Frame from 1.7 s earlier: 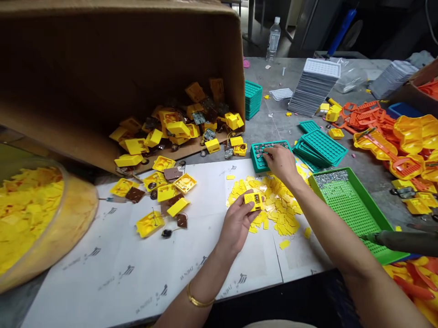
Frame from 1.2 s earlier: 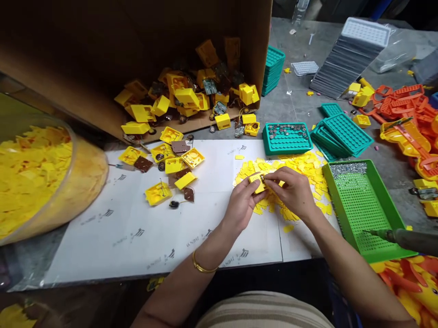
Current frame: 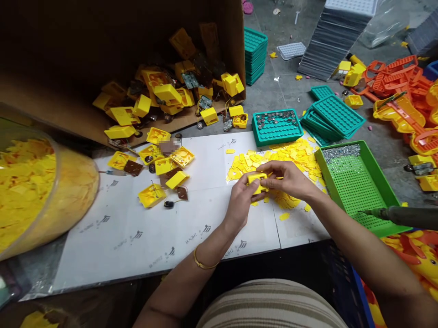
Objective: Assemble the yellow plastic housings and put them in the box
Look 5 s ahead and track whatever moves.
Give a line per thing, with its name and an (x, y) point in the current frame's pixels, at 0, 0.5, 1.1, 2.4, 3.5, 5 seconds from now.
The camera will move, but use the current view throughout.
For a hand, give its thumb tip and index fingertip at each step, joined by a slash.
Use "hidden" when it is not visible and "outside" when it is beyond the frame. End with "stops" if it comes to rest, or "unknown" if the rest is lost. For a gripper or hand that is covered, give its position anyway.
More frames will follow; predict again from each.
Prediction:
yellow plastic housing: (257, 181) (263, 187) (258, 203) (287, 226) (289, 221) (315, 218)
electric screwdriver: (412, 217) (412, 217) (412, 217) (412, 217) (412, 217) outside
small yellow battery cover: (284, 217) (284, 217) (286, 218) (292, 222) (290, 219) (316, 216)
left hand: (262, 180)/(264, 173) (264, 184)/(266, 176) (262, 204)/(260, 195) (277, 219)/(281, 211) (291, 215)/(287, 209) (324, 214)/(316, 208)
right hand: (261, 182)/(258, 173) (270, 197)/(270, 183) (290, 217)/(286, 215) (298, 225)/(296, 220) (436, 233)/outside (433, 144)/(420, 144)

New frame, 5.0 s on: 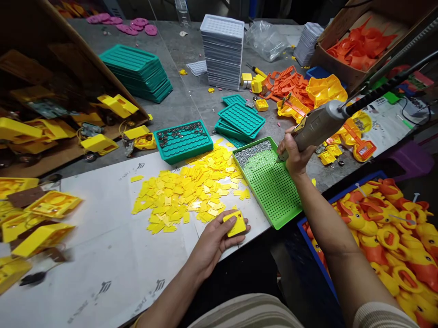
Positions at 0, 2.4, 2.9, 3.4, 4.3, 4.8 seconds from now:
yellow plastic housing: (235, 224) outside hidden hidden hidden hidden
yellow housing with circuit board: (42, 240) (42, 240) (48, 241) outside outside outside
open yellow housing with wired parts: (10, 273) (10, 273) (27, 278) (46, 282) (106, 255) (106, 255)
left hand: (239, 218)/(239, 213) outside (48, 253)/(32, 244) outside outside outside

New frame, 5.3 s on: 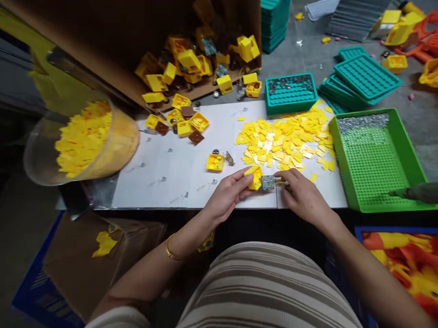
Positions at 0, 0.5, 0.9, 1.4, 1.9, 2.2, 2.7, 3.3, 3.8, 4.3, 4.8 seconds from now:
yellow housing with circuit board: (254, 178) (264, 188) (265, 190) (268, 190) (265, 178) (275, 190) (276, 196) (273, 199) (275, 204) (274, 215) (274, 212)
left hand: (253, 175)/(258, 170) (274, 194)/(263, 182) (268, 198)/(265, 185) (269, 189)/(269, 186) (275, 190)/(263, 172) (284, 205)/(273, 183) (283, 212)/(279, 187) (284, 207)/(272, 191) (287, 210)/(280, 198) (286, 210)/(285, 214) (284, 208)/(287, 208)
right hand: (280, 188)/(273, 179) (298, 195)/(295, 186) (300, 198)/(294, 196) (300, 196)/(292, 193) (298, 189)/(296, 186) (285, 195)/(283, 191) (283, 201)/(282, 202) (291, 207)/(278, 206) (284, 198)/(279, 179) (284, 203)/(284, 183) (290, 193)/(289, 180)

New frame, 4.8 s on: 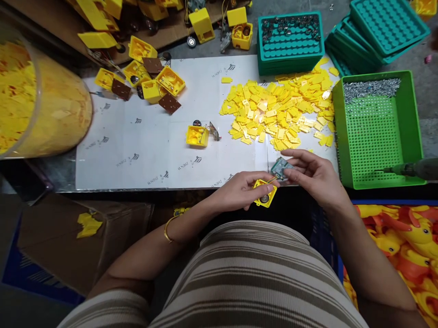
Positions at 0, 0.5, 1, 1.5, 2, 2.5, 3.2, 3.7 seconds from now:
yellow housing with circuit board: (264, 192) (266, 183) (264, 180) (268, 185) (271, 190) (273, 189) (268, 187) (291, 167)
left hand: (275, 188)/(278, 187) (270, 179)/(277, 170) (262, 177)/(275, 164) (267, 197)/(284, 174) (268, 198)/(287, 176) (275, 199)/(285, 174) (271, 186)/(279, 171) (299, 167)/(293, 157)
right hand: (282, 171)/(282, 156) (283, 179)/(279, 174) (276, 198)/(269, 198) (280, 206)/(270, 206) (287, 199)/(276, 192) (286, 193)/(276, 187) (277, 182)/(272, 174) unknown

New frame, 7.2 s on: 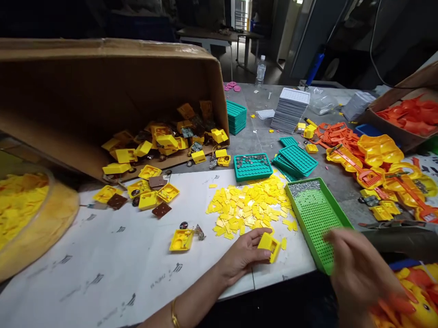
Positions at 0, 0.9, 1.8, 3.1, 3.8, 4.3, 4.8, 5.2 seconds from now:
yellow housing with circuit board: (269, 247) (252, 229) (233, 211) (236, 216) (239, 219) (232, 211) (230, 211) (234, 216)
left hand: (274, 256)/(272, 234) (256, 235)/(255, 217) (236, 211)/(235, 204) (242, 217)/(239, 209) (241, 216)/(240, 210) (234, 210)/(235, 206) (235, 211)/(237, 206) (241, 218)/(241, 211)
right hand: (311, 212)/(308, 206) (261, 165)/(259, 164) (243, 213)/(239, 210) (244, 215)/(246, 216) (265, 163)/(264, 162) (255, 183)/(254, 181) (238, 210)/(239, 213) (243, 218)/(243, 220)

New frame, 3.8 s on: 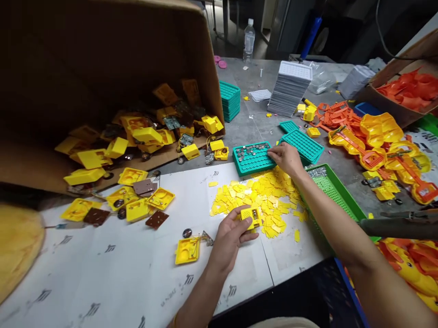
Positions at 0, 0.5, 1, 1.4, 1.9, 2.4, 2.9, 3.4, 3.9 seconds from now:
yellow housing with circuit board: (250, 218) (242, 211) (239, 210) (244, 215) (251, 218) (251, 218) (265, 228) (263, 263) (264, 261)
left hand: (254, 215)/(249, 206) (245, 210)/(244, 204) (247, 211)/(246, 203) (254, 217)/(250, 207) (258, 222)/(255, 211) (250, 216)/(251, 208) (269, 229)/(264, 214) (270, 264)/(261, 250) (271, 265)/(257, 243)
right hand: (269, 152)/(267, 150) (262, 175)/(261, 173) (249, 209)/(249, 211) (254, 216)/(254, 217) (256, 221)/(252, 211) (264, 222)/(259, 214) (274, 234)/(269, 227) (277, 245)/(275, 249) (287, 221)/(285, 221)

